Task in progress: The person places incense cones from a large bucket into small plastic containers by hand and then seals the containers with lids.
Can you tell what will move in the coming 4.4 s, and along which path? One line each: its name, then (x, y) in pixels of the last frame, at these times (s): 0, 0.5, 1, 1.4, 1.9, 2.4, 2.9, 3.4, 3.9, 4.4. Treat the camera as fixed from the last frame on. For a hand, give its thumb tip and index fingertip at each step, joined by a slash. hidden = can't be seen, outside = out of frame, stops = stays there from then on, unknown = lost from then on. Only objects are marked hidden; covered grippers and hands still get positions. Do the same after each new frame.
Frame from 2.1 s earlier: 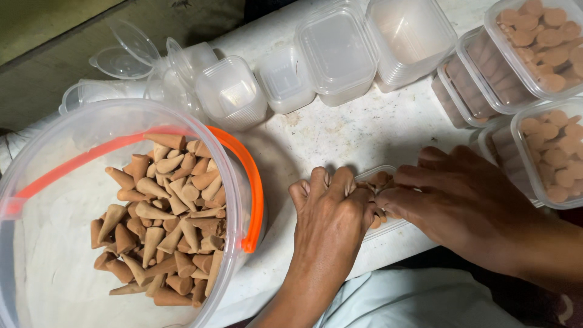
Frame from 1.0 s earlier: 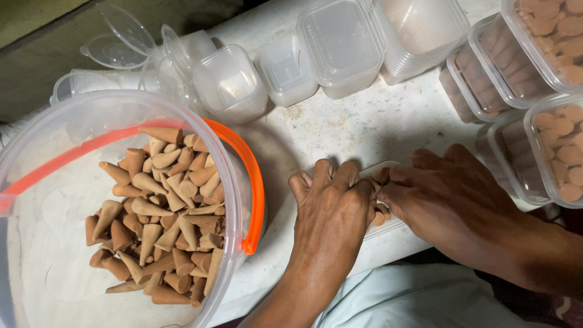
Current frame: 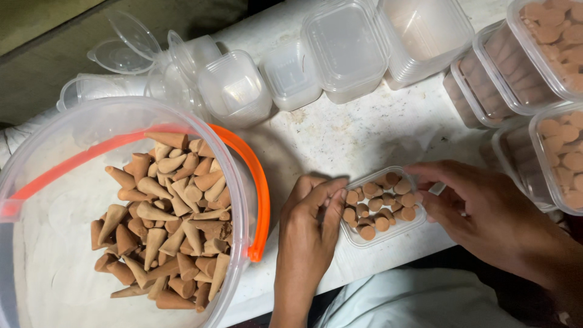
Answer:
small clear plastic container of incense cones: (381, 206) (373, 204) (370, 207) (370, 207) (371, 213) stops
brown incense cone: hidden hidden hidden hidden hidden hidden hidden hidden (125, 269) (395, 191)
left hand: (340, 199)/(348, 184) (347, 232)/(335, 199) (345, 219)/(323, 185) (339, 210)/(324, 180) (348, 246)/(340, 198) (17, 300)/(25, 260) (22, 254)/(12, 210) (11, 254)/(2, 208) (60, 285)/(63, 248) outside/(433, 301)
right hand: (427, 204)/(407, 175) (407, 173)/(390, 162) (375, 213)/(372, 209) (377, 218)/(376, 215) (380, 201)/(349, 181) (108, 281)/(121, 285) (100, 291)/(132, 278) (97, 301)/(127, 290) (142, 274)/(135, 264) (429, 205)/(416, 186)

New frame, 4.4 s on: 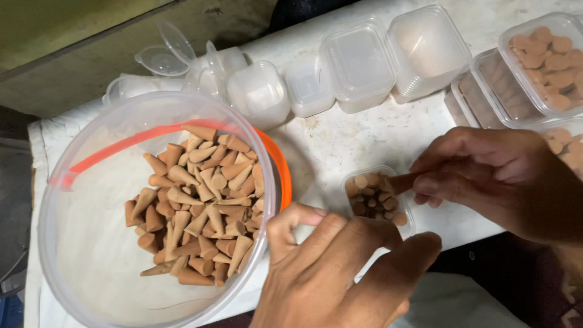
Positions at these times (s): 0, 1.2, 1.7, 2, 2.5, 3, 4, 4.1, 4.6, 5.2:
brown incense cone: (401, 183) (411, 178) (391, 187) (388, 192) hidden hidden hidden hidden hidden hidden
left hand: (377, 292)/(431, 247) (356, 193)/(349, 172) (385, 215)/(377, 202) (372, 217)/(379, 201) (343, 219)/(351, 204) (348, 218)/(355, 203) (374, 218)/(385, 182) (374, 254)/(384, 206) (127, 237)/(140, 233) (153, 246)/(167, 226)
right hand: (430, 195)/(419, 179) (414, 197)/(419, 176) (397, 198)/(402, 192) (397, 206)/(398, 197) (382, 222)/(377, 211) (402, 216)/(374, 209) (400, 176)/(378, 168) (375, 164)/(349, 159) (168, 197)/(191, 214) (194, 195)/(199, 211)

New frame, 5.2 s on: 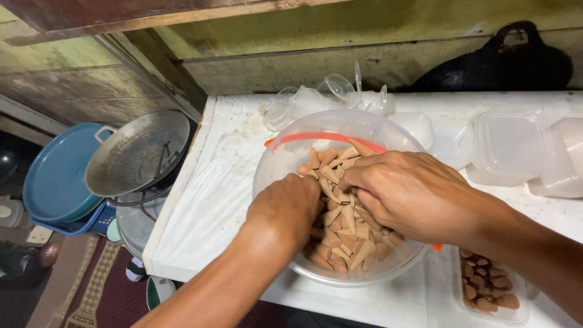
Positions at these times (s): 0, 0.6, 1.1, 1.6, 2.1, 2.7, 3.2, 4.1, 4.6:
small clear plastic container of incense cones: (489, 284) (489, 284) (489, 284) (489, 284) (497, 276) (488, 279) (489, 276) (496, 272) (491, 278)
brown incense cone: hidden (352, 174) (350, 179) (564, 241) (553, 269) (506, 263) (494, 258) hidden hidden
left hand: (293, 219)/(304, 209) (345, 185)/(354, 149) (323, 195)/(326, 206) (533, 254)/(530, 243) (504, 269)/(504, 256) (487, 266)/(483, 260) (484, 264)/(485, 253) (484, 264)/(482, 245) (486, 283)/(482, 269)
right hand: (369, 194)/(360, 208) (350, 203)/(362, 195) (363, 197)/(336, 184) (558, 256)/(568, 226) (554, 286)/(555, 264) (507, 274)/(515, 262) (505, 269)/(503, 268) (534, 283)/(506, 258) (525, 292)/(520, 261)

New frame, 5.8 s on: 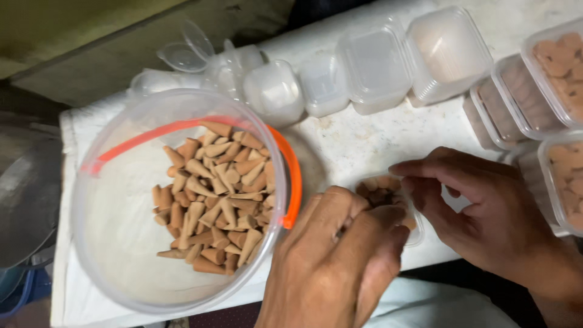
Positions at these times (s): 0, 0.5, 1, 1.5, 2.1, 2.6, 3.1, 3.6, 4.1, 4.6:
brown incense cone: hidden hidden hidden hidden (336, 165) (403, 199) (393, 199) hidden hidden hidden
left hand: (399, 236)/(402, 216) (128, 222)/(126, 180) (70, 214)/(63, 164) (78, 214)/(71, 165) (258, 236)/(262, 190) (381, 226)/(382, 208) (379, 219)/(374, 216) (377, 219)/(380, 210) (358, 198)/(360, 173) (361, 224)/(362, 194)
right hand: (413, 191)/(396, 177) (167, 237)/(158, 224) (172, 210)/(196, 217) (172, 259)/(190, 237) (327, 188)/(328, 161) (406, 214)/(399, 193) (401, 218)/(403, 211) (408, 215)/(392, 205) (417, 212)/(409, 183) (424, 199)/(409, 174)

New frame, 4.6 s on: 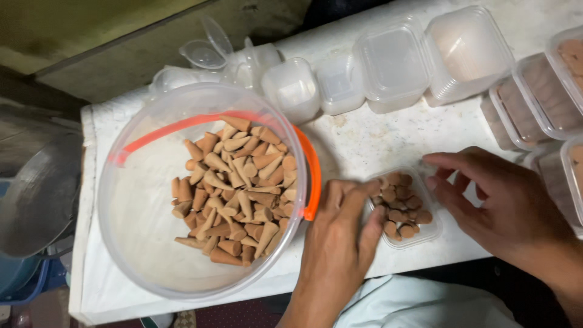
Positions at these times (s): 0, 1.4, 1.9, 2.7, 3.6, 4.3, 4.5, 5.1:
brown incense cone: hidden hidden hidden hidden (317, 185) (350, 139) (350, 139) (396, 145)
left hand: (379, 217)/(380, 187) (125, 187)/(137, 161) (129, 185)/(143, 160) (164, 193)/(165, 175) (301, 234)/(305, 184) (345, 234)/(367, 192) (350, 176)/(355, 139) (371, 145)/(374, 141)
right hand: (442, 195)/(427, 169) (196, 229)/(206, 218) (188, 246)/(205, 236) (216, 250)/(218, 250) (338, 191)/(325, 173) (408, 164)/(391, 163) (414, 158)/(395, 159) (402, 143)/(395, 144)

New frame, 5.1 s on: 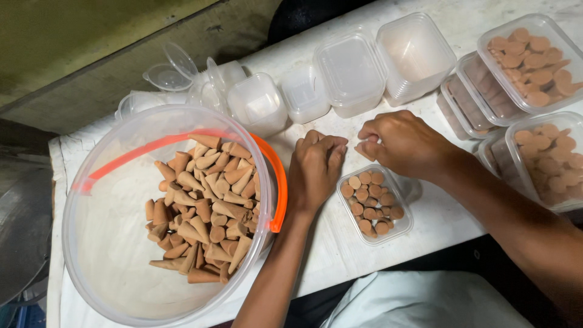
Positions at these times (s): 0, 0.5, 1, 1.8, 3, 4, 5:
small clear plastic container of incense cones: (373, 204) (376, 205) (371, 205) (371, 207) (373, 207) (376, 208) (371, 222)
brown incense cone: (365, 150) (379, 138) (391, 199) (372, 214) hidden hidden hidden
left hand: (342, 153)/(344, 148) (349, 193)/(332, 159) (358, 217)/(349, 192) (358, 218)/(350, 190) (356, 200)/(352, 172) (379, 202)/(377, 168) (354, 220)/(347, 198)
right hand: (371, 148)/(365, 149) (388, 147)/(388, 150) (401, 218)/(384, 202) (383, 225)/(379, 223) (384, 225)/(377, 218) (390, 222)/(389, 214) (392, 220)/(385, 218)

